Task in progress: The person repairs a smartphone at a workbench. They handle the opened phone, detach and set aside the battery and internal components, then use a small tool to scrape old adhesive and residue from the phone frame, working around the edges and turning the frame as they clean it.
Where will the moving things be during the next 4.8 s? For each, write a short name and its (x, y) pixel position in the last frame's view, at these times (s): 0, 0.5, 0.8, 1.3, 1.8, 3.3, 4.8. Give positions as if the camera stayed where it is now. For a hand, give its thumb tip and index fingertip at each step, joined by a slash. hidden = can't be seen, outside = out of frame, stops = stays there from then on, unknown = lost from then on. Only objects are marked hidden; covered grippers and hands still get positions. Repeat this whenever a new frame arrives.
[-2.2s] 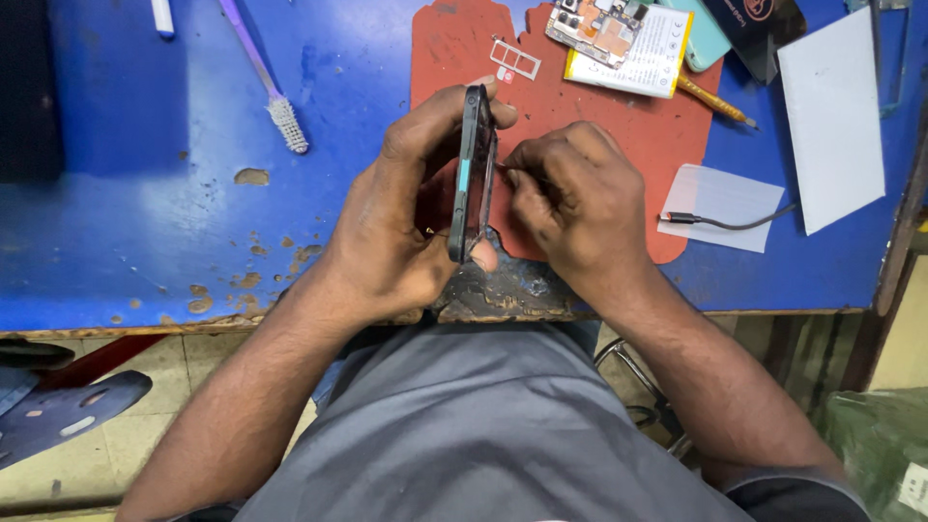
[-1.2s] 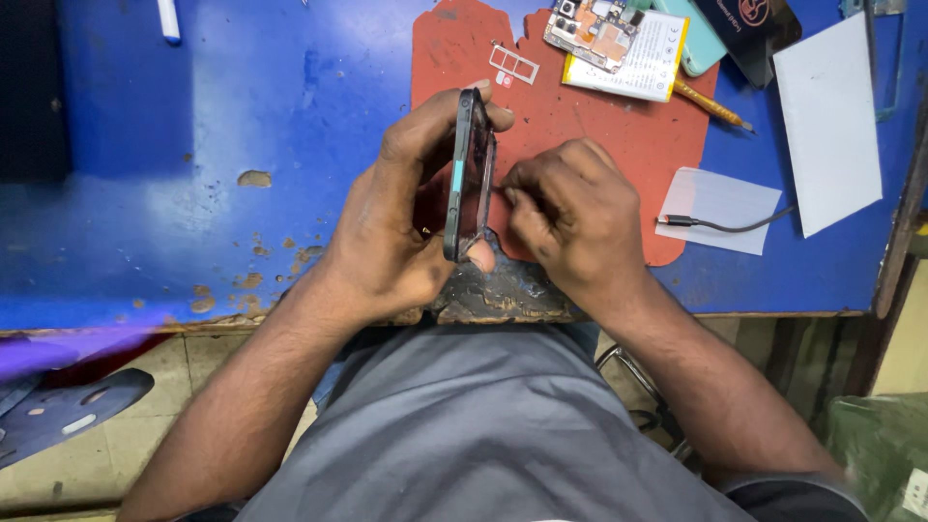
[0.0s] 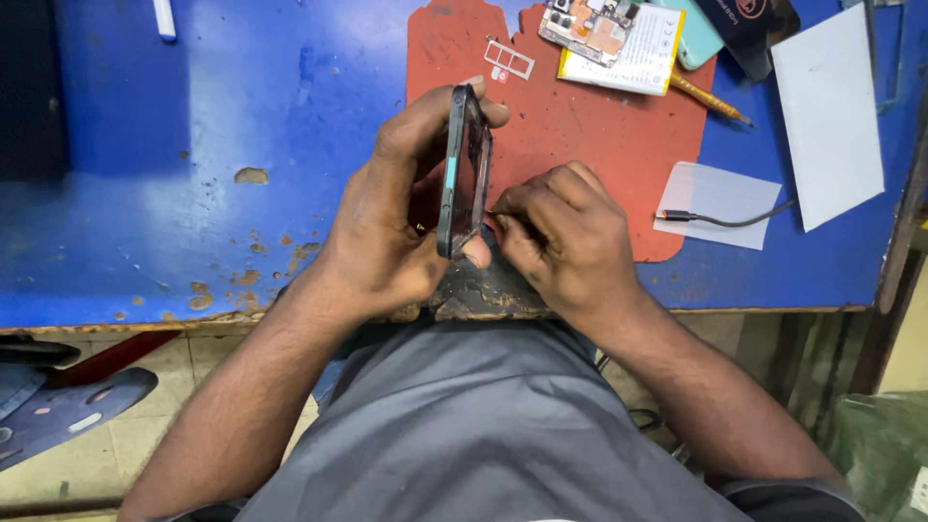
small thin metal scraper blade: (492, 215) (488, 221) (488, 223) (490, 214) (496, 189) (494, 156) (491, 177)
right hand: (503, 219)/(508, 204) (504, 223)/(509, 208) (501, 225)/(508, 209) (502, 223)/(509, 207) (516, 194)/(518, 184) (512, 167)/(515, 152) (507, 190)/(508, 173)

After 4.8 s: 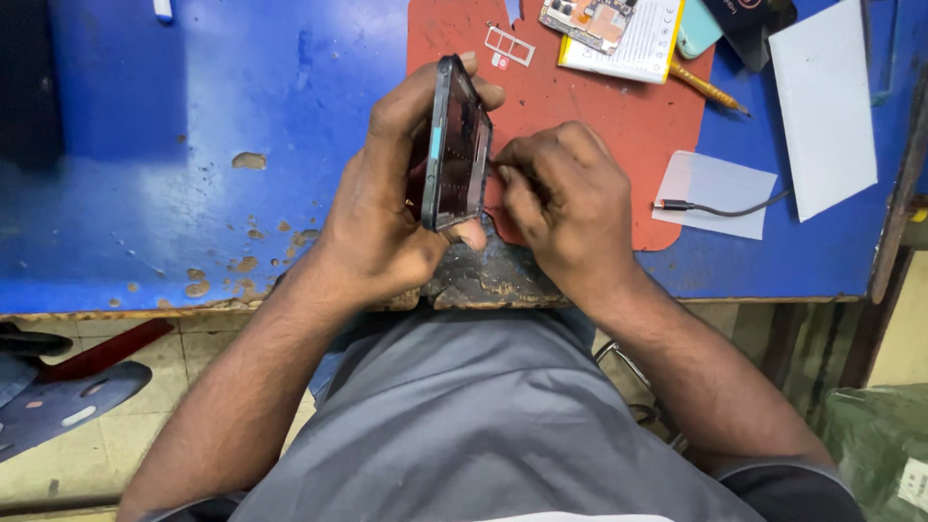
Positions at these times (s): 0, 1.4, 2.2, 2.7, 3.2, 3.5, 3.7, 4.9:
opened smartphone frame: (457, 145) (456, 145) (458, 159) (450, 155) (482, 262) (496, 327) (516, 318) (546, 257)
small thin metal scraper blade: (493, 162) (488, 202) (486, 212) (490, 200) (523, 195) (547, 191) stops
left hand: (505, 252)/(443, 79) (506, 252)/(444, 81) (496, 259)/(444, 89) (493, 244)/(428, 83) (525, 309)/(441, 185) (475, 287)/(520, 212) (550, 321)/(563, 377) (621, 412)/(502, 101)
right hand: (508, 176)/(509, 159) (503, 210)/(506, 193) (500, 223)/(499, 201) (510, 209)/(511, 189) (530, 216)/(508, 217) (513, 228)/(500, 232) (540, 240)/(535, 228) (632, 275)/(641, 258)

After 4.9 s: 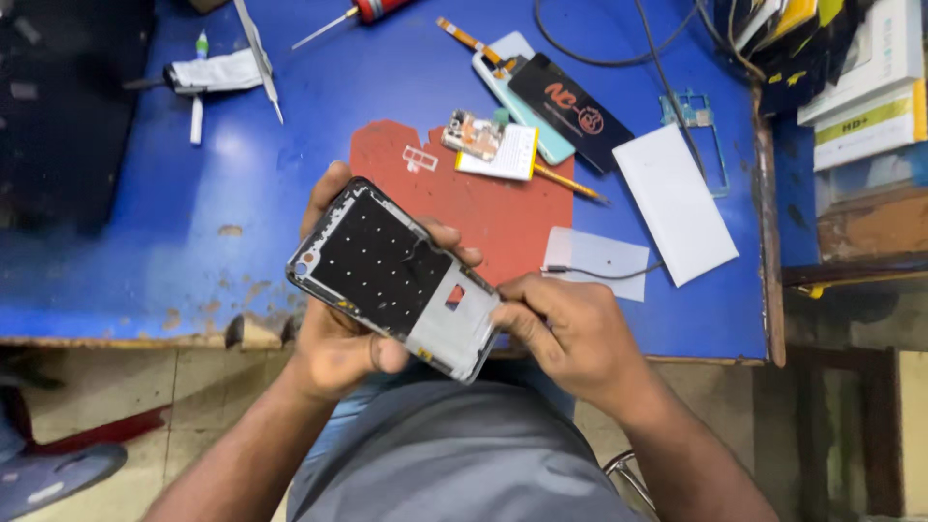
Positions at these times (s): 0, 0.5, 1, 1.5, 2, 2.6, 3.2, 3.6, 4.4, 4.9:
opened smartphone frame: (397, 281) (265, 243) (271, 195) (264, 203) (328, 209) (326, 201) (322, 185) (320, 189) (318, 174) (338, 170)
left hand: (401, 368)/(344, 168) (193, 310)/(263, 131) (244, 257)/(275, 128) (191, 235)/(248, 110) (332, 218)/(311, 126) (327, 208)/(332, 153) (278, 188)/(260, 110) (294, 183)/(257, 105) (321, 190)/(311, 109) (324, 186)/(307, 107)
right hand: (500, 316)/(507, 302) (513, 238)/(522, 228) (317, 286)/(317, 218) (301, 298)/(308, 205) (340, 266)/(323, 198) (308, 243)/(297, 174) (338, 236)/(359, 151) (362, 294)/(359, 181) (273, 218)/(285, 147) (334, 220)/(349, 163)

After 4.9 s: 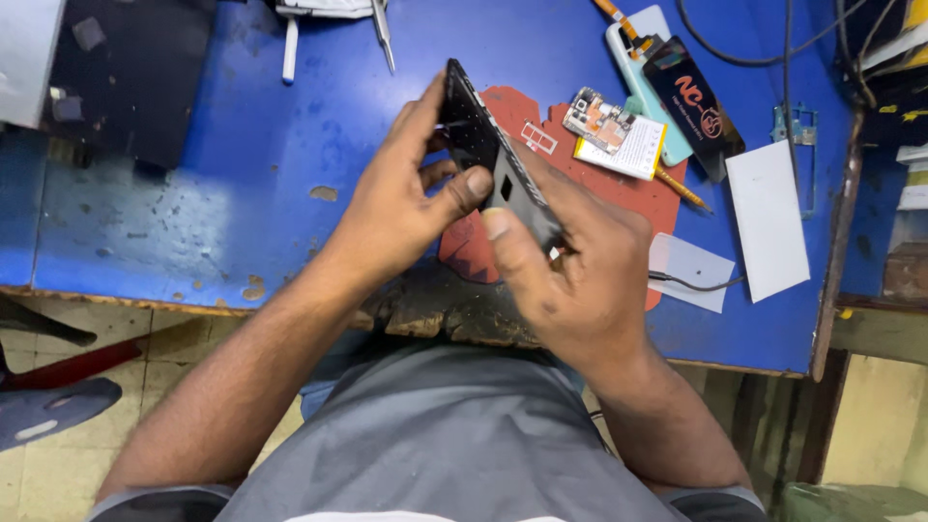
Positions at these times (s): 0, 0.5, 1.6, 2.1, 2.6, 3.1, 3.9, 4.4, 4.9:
opened smartphone frame: (500, 160) (479, 200) (346, 152) (351, 153) (494, 202) (533, 231) (532, 234) (530, 233) (494, 271)
small thin metal scraper blade: hidden hidden (527, 203) (562, 224) (594, 244) (626, 264) (604, 263) (596, 249) (562, 248)
left hand: (488, 178)/(449, 67) (444, 213)/(424, 120) (302, 155)/(263, 100) (312, 156)/(276, 104) (458, 191)/(457, 150) (500, 282)/(510, 175) (468, 280)/(480, 179) (472, 274)/(479, 175) (462, 175)/(509, 167)
right hand: (506, 222)/(520, 156) (606, 196)/(577, 153) (543, 208)/(536, 194) (525, 311)/(507, 290) (596, 293)/(579, 273) (632, 263)/(636, 263) (609, 262)/(619, 262) (607, 249)/(613, 240) (576, 250)/(588, 238)

